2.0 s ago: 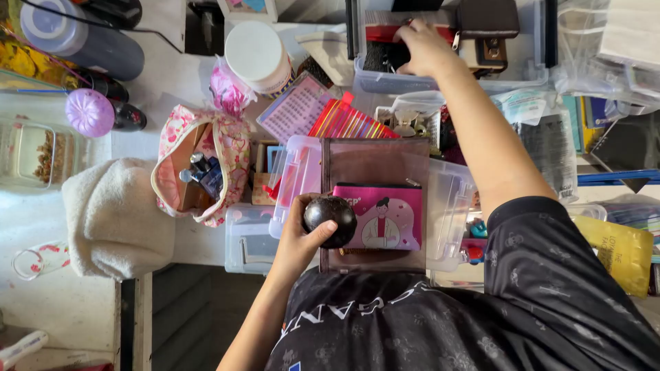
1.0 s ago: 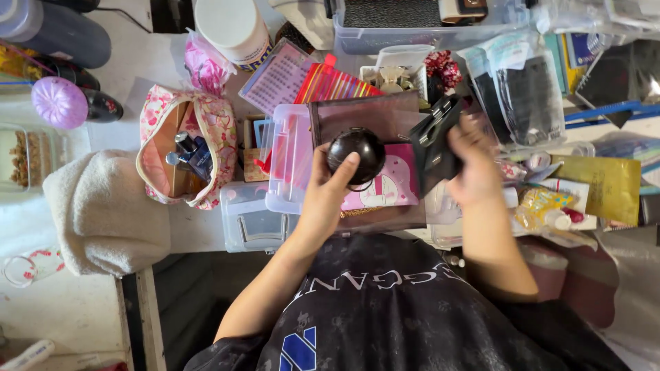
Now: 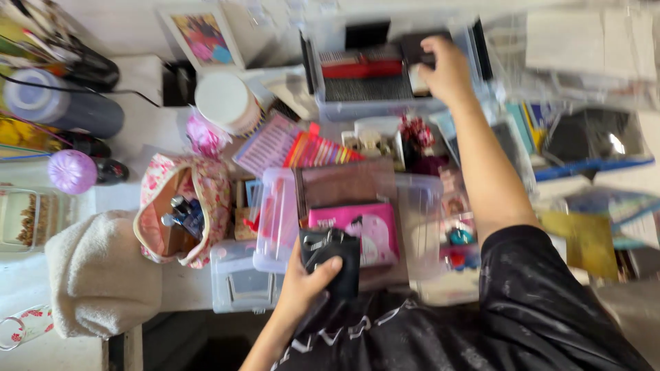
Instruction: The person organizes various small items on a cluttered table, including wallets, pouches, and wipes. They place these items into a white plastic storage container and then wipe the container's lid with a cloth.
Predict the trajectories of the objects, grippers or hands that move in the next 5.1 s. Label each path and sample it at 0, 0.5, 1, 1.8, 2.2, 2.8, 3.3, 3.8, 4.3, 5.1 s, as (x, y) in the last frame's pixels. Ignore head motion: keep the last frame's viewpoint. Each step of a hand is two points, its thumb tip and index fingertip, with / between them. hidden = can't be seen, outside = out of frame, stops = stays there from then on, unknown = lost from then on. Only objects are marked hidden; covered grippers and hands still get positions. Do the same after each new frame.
small black envelope pouch with key clip: (332, 262) (333, 237) (350, 257) (379, 316) outside stops
glossy black accordion card case: (367, 34) (374, 56) (441, 80) (464, 299) (438, 335) (435, 326) (391, 340) outside outside (392, 322)
left hand: (339, 261)/(328, 232) (345, 250)/(327, 219) (354, 255)/(344, 227) (382, 269)/(380, 239) (425, 328)/(418, 270) (390, 300)/(384, 255) (401, 310)/(398, 252) (413, 338)/(415, 276) (421, 355)/(407, 273) (343, 270)/(376, 257)
right hand: (420, 66)/(425, 43) (388, 64)/(384, 51) (452, 97)/(451, 83) (464, 272)/(488, 232) (457, 283)/(449, 246) (446, 307)/(482, 295) (432, 334)/(443, 305) outside/(421, 276) outside/(414, 279) (467, 292)/(448, 250)

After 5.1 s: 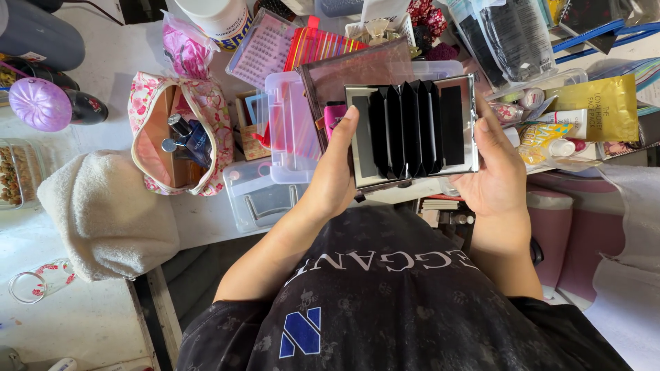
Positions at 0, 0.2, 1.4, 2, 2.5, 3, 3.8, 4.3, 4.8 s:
glossy black accordion card case: (410, 131) (409, 132) (397, 134) (399, 134) (384, 137) (364, 165) (446, 97) (523, 61) (512, 64)
left hand: (348, 115)/(382, 110) (345, 116)/(380, 110) (398, 142)/(373, 111) (398, 151)/(380, 129) (371, 150)/(357, 128) (324, 133)/(331, 159) (301, 145)/(307, 149) (293, 146)/(287, 140) (301, 144)/(287, 132)
right hand: (485, 124)/(464, 91) (482, 122)/(463, 84) (446, 134)/(425, 119) (426, 135)/(428, 119) (409, 134)/(405, 130) (386, 156)/(376, 125) (483, 58)/(473, 75) (485, 59)/(475, 65) (477, 66)/(478, 85)

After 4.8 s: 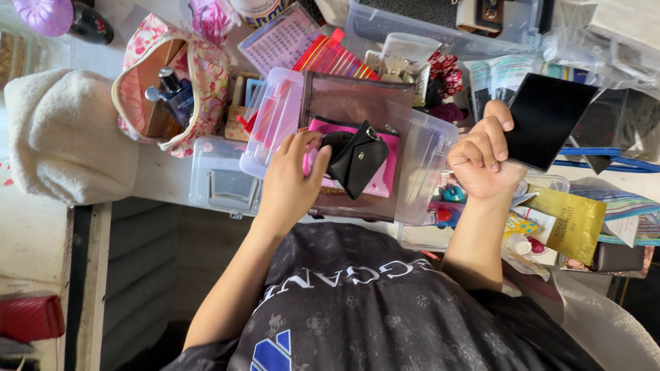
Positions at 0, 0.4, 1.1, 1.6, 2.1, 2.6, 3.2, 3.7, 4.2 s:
round dark coin purse: (334, 145) (342, 140) (371, 139) (407, 144) (410, 149) (471, 200) hidden hidden hidden
small black envelope pouch with key clip: (358, 160) (364, 152) (386, 145) (424, 153) (438, 185) (428, 206) (456, 287) (420, 293) (421, 261)
glossy black accordion card case: (546, 121) (408, 158) (393, 171) (414, 173) (441, 202) (424, 215) (429, 281) (398, 289) (405, 258)
left hand: (330, 149)/(318, 135) (365, 161)/(326, 117) (372, 163)/(361, 120) (384, 156)/(389, 121) (379, 142)/(386, 120) (409, 196)/(425, 176) (412, 270)/(425, 265) (389, 277)/(398, 269) (361, 251)/(378, 243)
right hand: (512, 115)/(509, 132) (420, 165)/(409, 157) (400, 181)/(399, 161) (412, 179)/(426, 153) (445, 210)/(437, 182) (431, 226)/(433, 189) (441, 295)/(440, 272) (410, 296)/(400, 278) (405, 258)/(413, 256)

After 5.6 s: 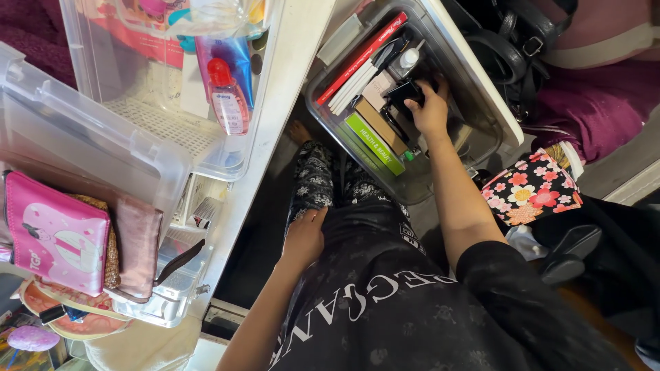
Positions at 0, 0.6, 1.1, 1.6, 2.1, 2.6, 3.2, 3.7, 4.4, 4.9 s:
pink TGP zip pouch: (56, 233) (56, 233) (56, 233) (37, 222) (2, 251) outside (32, 279) (434, 125) (435, 121) (399, 113)
golden woven pouch: (109, 247) (109, 247) (109, 247) (109, 247) (109, 247) (109, 247) (5, 226) (461, 55) hidden hidden
brown mesh zip pouch: (67, 232) (67, 232) (67, 232) (32, 204) (17, 212) (53, 197) (26, 159) (96, 161) (86, 169) (72, 175)
left hand: (318, 230)/(325, 207) (311, 233)/(316, 210) (44, 276)/outside (25, 264)/(25, 251) outside (34, 259)/outside (43, 253)/(18, 246) (77, 236)/(64, 222) (146, 239)/(53, 255) (165, 236)/(92, 241)
right hand: (406, 103)/(418, 81) (396, 113)/(409, 95) (246, 150)/(257, 145) (12, 224)/(25, 182) (10, 255)/outside outside outside (443, 147)/(461, 112) (448, 123)/(460, 119) (416, 116)/(410, 99)

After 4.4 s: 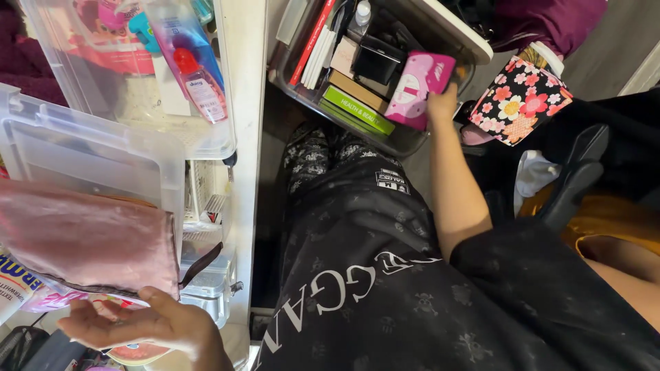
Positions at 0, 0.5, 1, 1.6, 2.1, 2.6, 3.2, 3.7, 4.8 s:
pink TGP zip pouch: (420, 90) (378, 93) (355, 62) (340, 59) (292, 140) stops
brown mesh zip pouch: (88, 237) (77, 245) (56, 240) (39, 254) (68, 283) (21, 220) stops
left hand: (154, 287)/(68, 325) (173, 279)/(104, 302) (188, 287)/(127, 304) (181, 295)/(120, 312) (133, 323)/(53, 359) outside outside outside outside
right hand: (433, 87)/(444, 79) (395, 91)/(384, 76) (369, 63)/(375, 34) (357, 73)/(338, 58) (301, 113)/(295, 105) (59, 171)/(55, 167) (79, 186)/(70, 180) (102, 188)/(94, 179) outside

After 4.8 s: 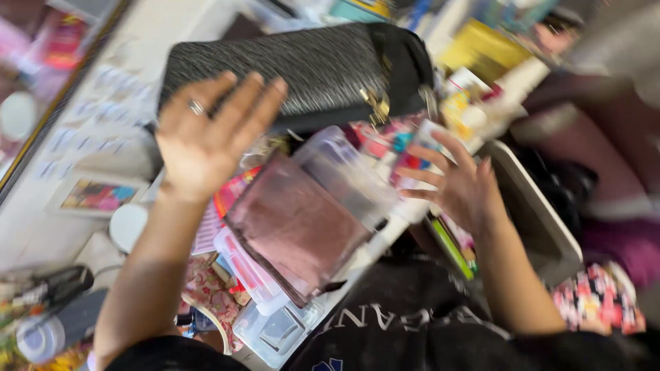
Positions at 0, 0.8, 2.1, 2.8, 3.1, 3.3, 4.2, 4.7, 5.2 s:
small black envelope pouch with key clip: hidden hidden hidden (557, 166) (554, 160) (550, 169) (533, 173) (536, 171) (540, 176)
pink TGP zip pouch: (459, 237) (459, 237) (450, 209) (526, 185) (519, 180) (522, 183) (483, 242) (450, 261) (458, 232)
golden woven pouch: hidden hidden (488, 217) (576, 172) (574, 166) (569, 171) (524, 221) (498, 229) (482, 198)
large black textured zip pouch: (297, 80) (644, 244) (561, 293) (552, 254) (521, 218) (504, 216) (512, 214) (523, 217) (523, 217)
left hand: (250, 114)/(279, 85) (639, 260)/(659, 271) (479, 209)/(488, 211) (561, 173)/(582, 159) (561, 166)/(582, 152) (560, 170)/(577, 162) (523, 230)/(520, 219) (508, 246)/(494, 227) (497, 205)/(487, 196)
right hand: (489, 164)/(432, 138) (619, 291)/(601, 277) (561, 326)/(570, 320) (549, 283)/(556, 283) (521, 244)/(520, 241) (509, 241)/(504, 239) (500, 234)/(524, 225) (493, 181)/(512, 181) (508, 188)/(516, 182)

